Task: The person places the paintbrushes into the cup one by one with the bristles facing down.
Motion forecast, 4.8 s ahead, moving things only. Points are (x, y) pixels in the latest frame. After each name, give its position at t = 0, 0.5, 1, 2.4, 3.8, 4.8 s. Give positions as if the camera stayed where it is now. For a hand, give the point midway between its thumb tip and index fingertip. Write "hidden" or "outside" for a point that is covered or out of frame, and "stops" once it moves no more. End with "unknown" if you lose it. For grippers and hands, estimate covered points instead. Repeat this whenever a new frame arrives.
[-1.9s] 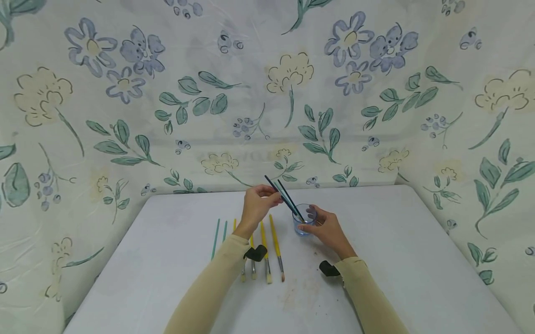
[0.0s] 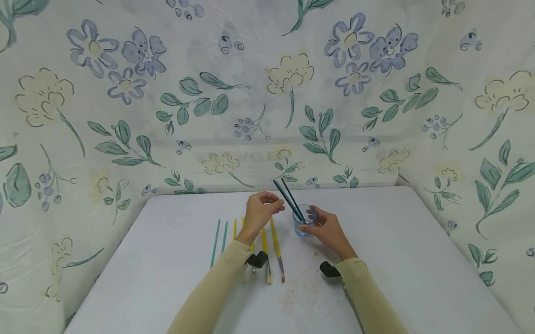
thin teal paintbrush: (214, 249) (214, 249) (214, 249) (214, 249) (209, 252) (219, 229)
left hand: (268, 200) (244, 197) (214, 203) (203, 237) (198, 239) (202, 217)

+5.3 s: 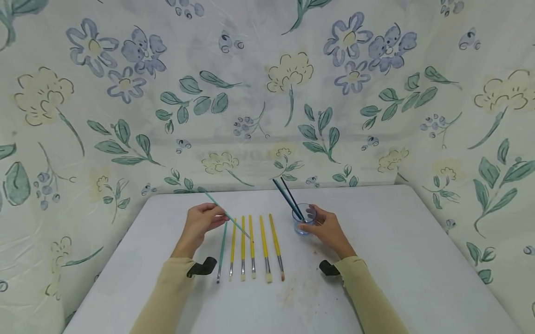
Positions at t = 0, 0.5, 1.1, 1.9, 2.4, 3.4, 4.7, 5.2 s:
thin teal paintbrush: (229, 216) (240, 207) (255, 197) (270, 191) (279, 191) (286, 203) stops
left hand: (210, 208) (221, 200) (235, 190) (251, 184) (261, 184) (267, 197) (253, 197) (226, 199)

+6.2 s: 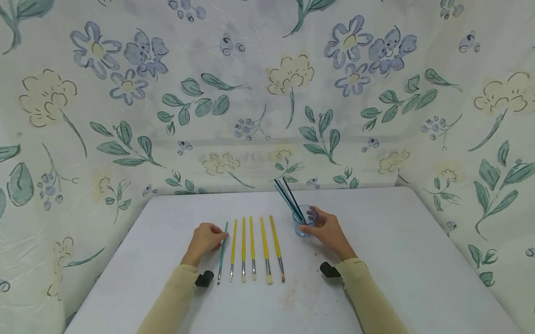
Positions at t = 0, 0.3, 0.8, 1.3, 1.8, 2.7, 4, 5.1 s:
teal paintbrush with dark tip: (222, 252) (223, 253) (220, 255) (220, 251) (228, 236) (248, 208) (276, 195) (285, 201)
left hand: (212, 234) (212, 238) (211, 241) (210, 235) (211, 220) (227, 200) (255, 187) (266, 193)

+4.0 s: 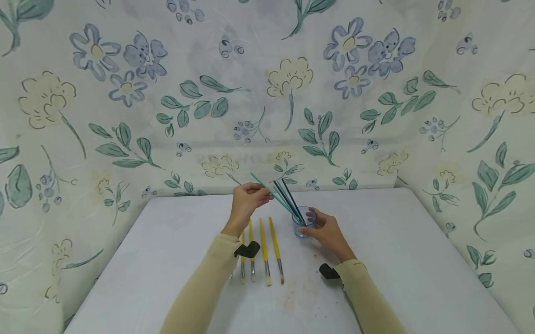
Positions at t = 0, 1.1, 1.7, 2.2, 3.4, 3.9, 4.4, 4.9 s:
teal paintbrush with dark tip: (275, 197) (285, 202) (288, 205) (288, 206) (291, 210) stops
left hand: (255, 188) (265, 195) (267, 198) (268, 198) (251, 200) (227, 209) (220, 224) (220, 232)

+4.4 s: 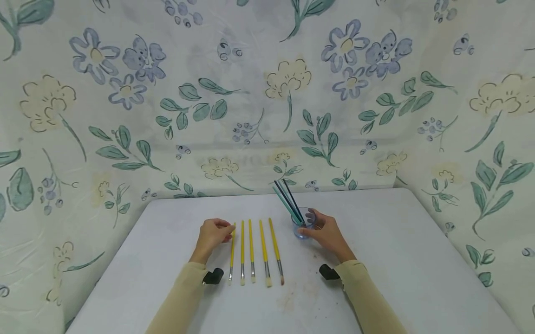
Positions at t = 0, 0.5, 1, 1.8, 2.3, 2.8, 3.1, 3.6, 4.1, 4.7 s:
slim yellow paintbrush: (232, 253) (232, 253) (230, 255) (225, 257) (233, 247) (241, 232) (248, 223) (258, 210) (266, 203) (273, 198)
left hand: (220, 225) (220, 234) (220, 238) (217, 241) (216, 229) (222, 217) (228, 211) (238, 200) (245, 192) (251, 188)

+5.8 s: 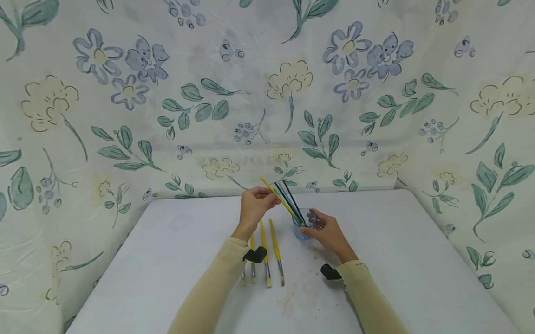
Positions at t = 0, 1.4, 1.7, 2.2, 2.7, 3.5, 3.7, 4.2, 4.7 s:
yellow paintbrush with pale bristles: (243, 273) (243, 273) (243, 273) (243, 273) (243, 273) (239, 251) (239, 251) (231, 255) (229, 251)
left hand: (262, 193) (263, 197) (256, 197) (233, 203) (227, 222) (230, 235) (231, 237) (226, 238) (222, 233)

